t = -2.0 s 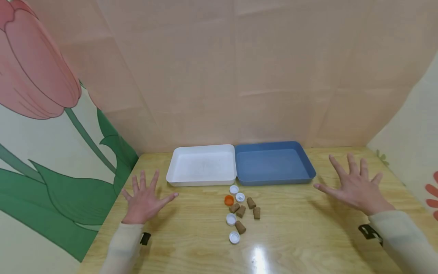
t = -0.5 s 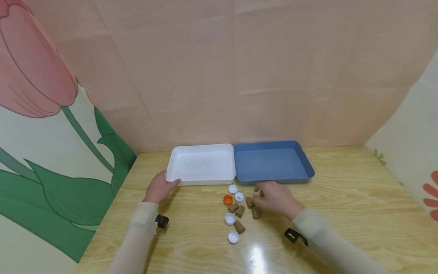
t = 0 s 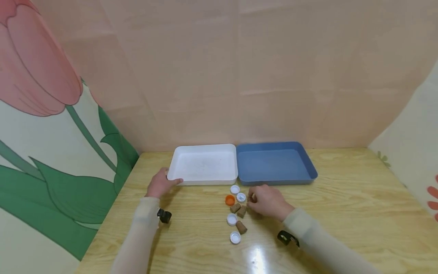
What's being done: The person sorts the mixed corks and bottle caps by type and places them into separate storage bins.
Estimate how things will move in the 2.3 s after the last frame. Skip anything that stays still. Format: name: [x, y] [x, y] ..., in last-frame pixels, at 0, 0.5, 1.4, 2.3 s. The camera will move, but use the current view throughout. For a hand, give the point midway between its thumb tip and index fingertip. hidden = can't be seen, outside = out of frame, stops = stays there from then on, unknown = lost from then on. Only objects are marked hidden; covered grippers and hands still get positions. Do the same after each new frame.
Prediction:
brown cork: [252, 201] [259, 185] [270, 160] hidden
right hand: [257, 203] [262, 188] [279, 164] [285, 161]

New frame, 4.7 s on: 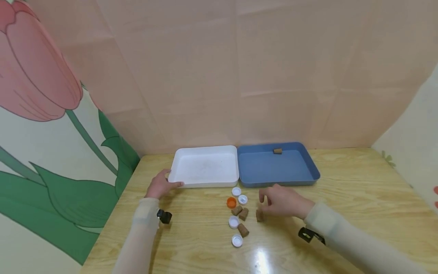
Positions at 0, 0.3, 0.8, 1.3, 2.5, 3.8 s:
brown cork: [260, 215] [259, 214] [259, 214] [259, 214] [264, 195] [272, 162]
right hand: [269, 207] [268, 215] [266, 218] [267, 218] [273, 196] [278, 164]

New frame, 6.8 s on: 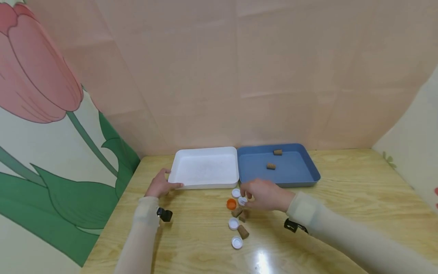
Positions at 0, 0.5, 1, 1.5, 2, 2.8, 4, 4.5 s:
brown cork: [244, 216] [244, 214] [244, 214] [248, 207] [251, 191] [257, 165] stops
right hand: [253, 202] [251, 216] [253, 215] [257, 210] [260, 193] [265, 166] stops

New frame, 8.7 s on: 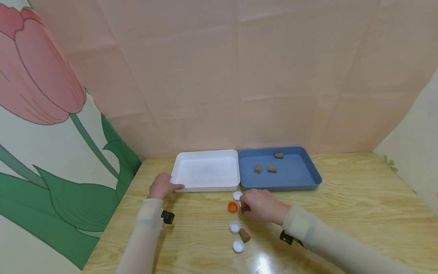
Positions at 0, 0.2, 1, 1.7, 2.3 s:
brown cork: [244, 209] [245, 207] [253, 190] [259, 172] [260, 170]
right hand: [254, 212] [255, 210] [260, 195] [267, 176] [269, 169]

